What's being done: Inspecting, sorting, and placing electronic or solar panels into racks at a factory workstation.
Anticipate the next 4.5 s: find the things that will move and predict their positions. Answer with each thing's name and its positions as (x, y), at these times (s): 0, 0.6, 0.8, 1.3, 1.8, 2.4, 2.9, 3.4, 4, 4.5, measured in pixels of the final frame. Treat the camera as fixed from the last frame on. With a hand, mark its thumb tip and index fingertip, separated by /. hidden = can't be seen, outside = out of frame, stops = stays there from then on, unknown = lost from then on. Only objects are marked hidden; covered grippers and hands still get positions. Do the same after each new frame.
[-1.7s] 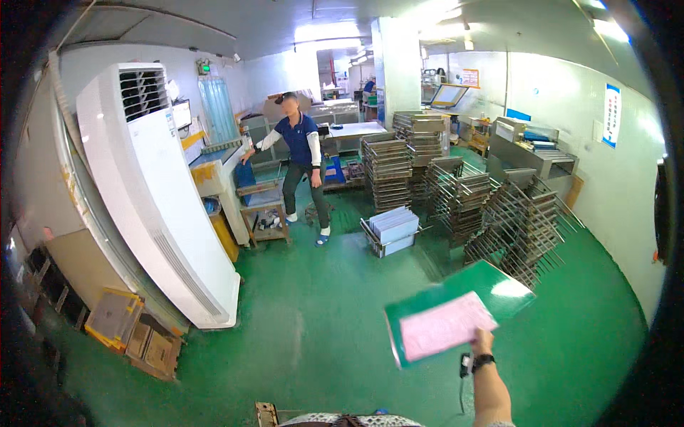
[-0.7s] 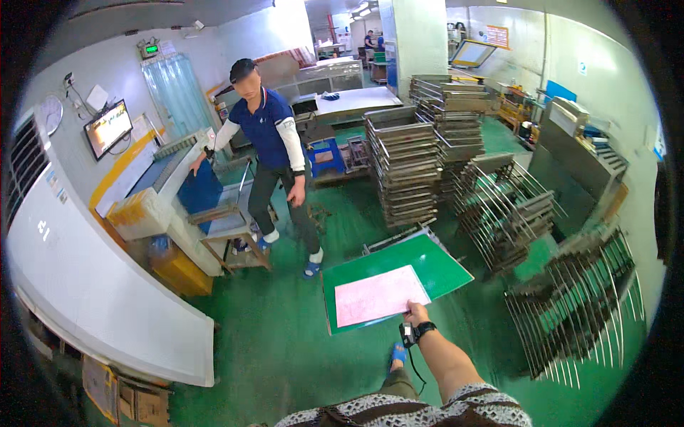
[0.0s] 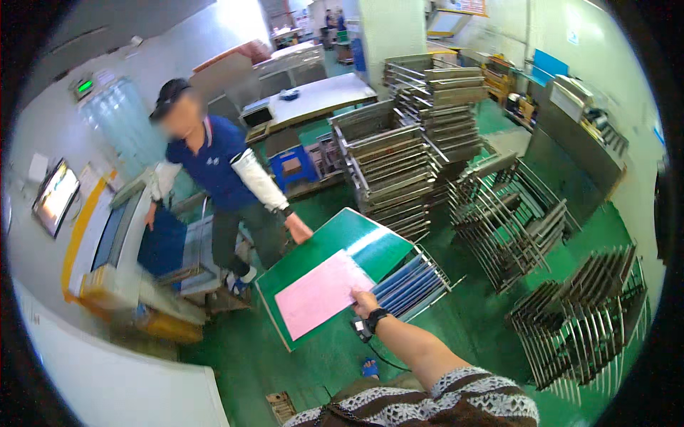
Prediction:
green panel with pink sheet: (329, 275) (295, 268) (209, 258) (209, 258) (209, 258) (209, 258) (209, 258) hidden hidden hidden
empty slotted metal rack: (284, 408) (291, 376) (295, 376) (388, 390) (515, 349) (591, 246) (547, 165) (547, 170) (593, 215) hidden
left hand: (287, 401)/(286, 400) (284, 386)/(285, 386) (286, 393)/(287, 394) (309, 394)/(306, 387) (408, 326)/(408, 321) (599, 258)/(598, 240) (572, 207)/(568, 192) (565, 218)/(559, 203) (578, 232)/(577, 225) (521, 392)/(521, 387)
right hand: (344, 292)/(344, 287) (294, 281)/(293, 285) (297, 311)/(293, 316) (400, 377)/(398, 387) (476, 371)/(472, 355) (556, 280)/(551, 280) (537, 227)/(531, 229) (528, 252)/(527, 253) (447, 414)/(443, 414) outside

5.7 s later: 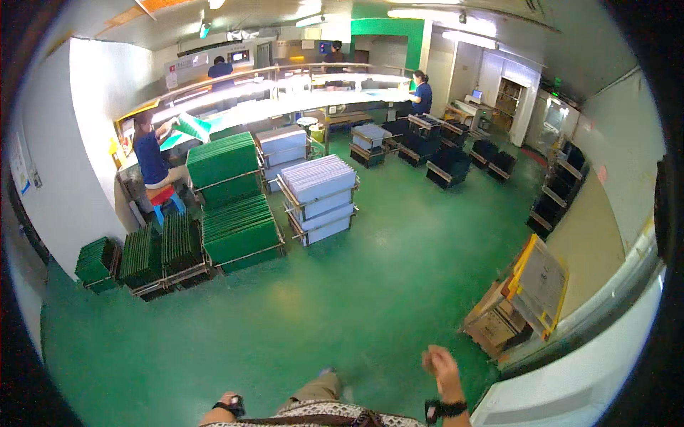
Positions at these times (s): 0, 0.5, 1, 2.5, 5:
metal rack of pale blue panels: (318, 195) (318, 195) (318, 195) (315, 203) (292, 179)
left hand: (239, 398)/(240, 400) (324, 281)/(323, 284) (342, 272)/(340, 274) (363, 195)/(369, 202) (337, 175)/(335, 177)
right hand: (436, 364)/(432, 361) (480, 173)/(471, 168) (459, 118)/(454, 123) (309, 180)/(308, 184) (281, 167)/(281, 174)

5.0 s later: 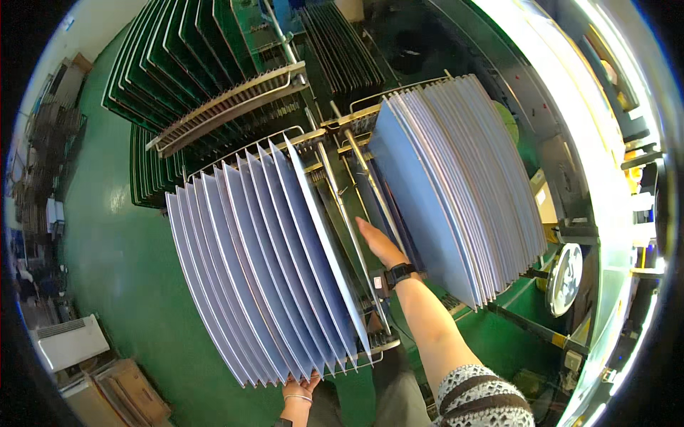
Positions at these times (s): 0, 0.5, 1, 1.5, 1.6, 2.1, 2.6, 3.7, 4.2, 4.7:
metal rack of pale blue panels: (273, 262) (281, 263) (274, 297) (288, 285) stops
pale blue panel: hidden hidden (333, 244) (312, 242) (312, 240) (320, 243) (564, 88) (536, 247) (537, 268) (537, 268)
left hand: (288, 374)/(294, 367) (286, 365)/(297, 362) (368, 344)/(369, 353) (337, 294)/(326, 298) (334, 285)/(323, 292) (324, 273)/(312, 277) unknown
right hand: (361, 223)/(358, 220) (428, 377)/(424, 364) (492, 399)/(491, 387) (570, 348)/(568, 343) (572, 342)/(570, 337) (557, 342)/(555, 334) (628, 337)/(606, 345) (596, 333)/(594, 326) unknown

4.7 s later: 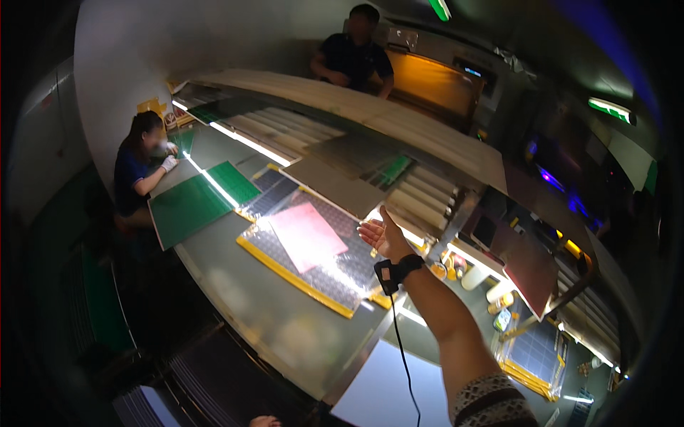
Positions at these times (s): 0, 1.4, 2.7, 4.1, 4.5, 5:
pale blue panel: hidden (336, 365) (272, 332) (276, 337) stops
clear film with black grid pattern: hidden (335, 360) (269, 326) (274, 335) (272, 335) (259, 300)
left hand: outside/(274, 426) (263, 261)/(264, 269) (249, 365)/(252, 355) (259, 361)/(263, 357) (257, 360)/(262, 358) (261, 362)/(263, 365)
right hand: (379, 208)/(368, 217) (407, 416)/(399, 405) (319, 378)/(321, 354) (295, 417)/(294, 405) (300, 412)/(292, 406) (324, 335)/(320, 336)

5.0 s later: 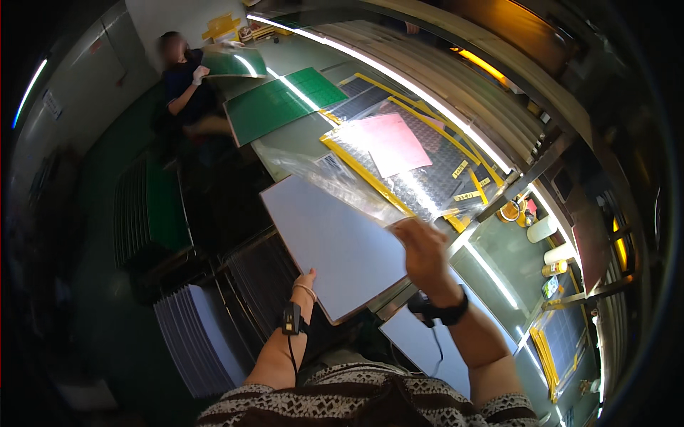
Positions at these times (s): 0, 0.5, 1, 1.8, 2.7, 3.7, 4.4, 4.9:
pale blue panel: (444, 342) (444, 342) (444, 342) (444, 342) (449, 334) (455, 354) (453, 352) (477, 337)
pale blue panel: (337, 246) (331, 206) (344, 235) (344, 235) (344, 235) (344, 235) (344, 235) (337, 232)
clear film with black grid pattern: (342, 187) (439, 277) (442, 335) (449, 336) (448, 334) (450, 353) (446, 347) hidden
left hand: (315, 266)/(316, 270) (315, 216)/(351, 227) (391, 273)/(392, 274) (414, 263)/(409, 266) (427, 272)/(434, 256) (434, 295)/(439, 270) (362, 322)/(363, 329) (300, 260)/(296, 262)
right hand: (403, 233)/(400, 233) (517, 344)/(518, 338) (450, 408)/(448, 407) (461, 406)/(462, 409) (483, 384)/(493, 370) (474, 405)/(485, 394) (473, 410)/(475, 400) (544, 366)/(540, 360)

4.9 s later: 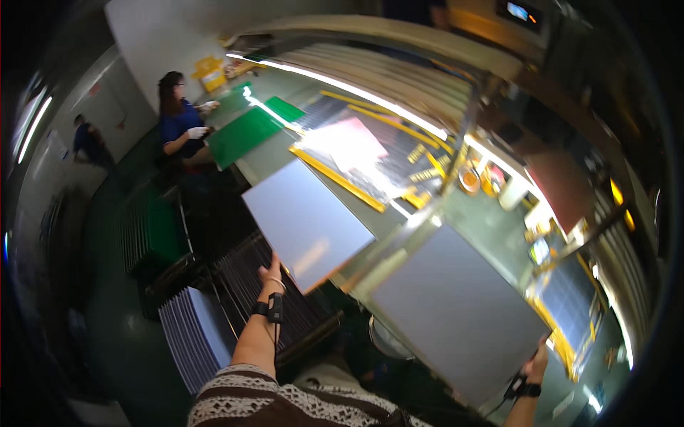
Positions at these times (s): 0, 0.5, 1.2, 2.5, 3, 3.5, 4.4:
pale blue panel: (460, 315) (430, 306) stops
pale blue panel: (307, 224) (315, 229) (331, 200) (311, 227) (216, 263) (193, 325) (212, 316)
clear film with faint pattern: hidden hidden (322, 198) (298, 215) (299, 168) (396, 149) (418, 220)
left hand: (274, 250)/(273, 254) (296, 265)/(299, 267) (273, 250)/(283, 254) (282, 247)/(291, 245) (199, 299)/(201, 299) (202, 344)/(203, 347) (222, 338)/(220, 336)
right hand: (546, 340)/(540, 334) (427, 308)/(423, 310) (366, 248)/(364, 240) (324, 258)/(323, 258) (419, 196)/(416, 196) (473, 169)/(464, 149) (478, 198)/(469, 177)

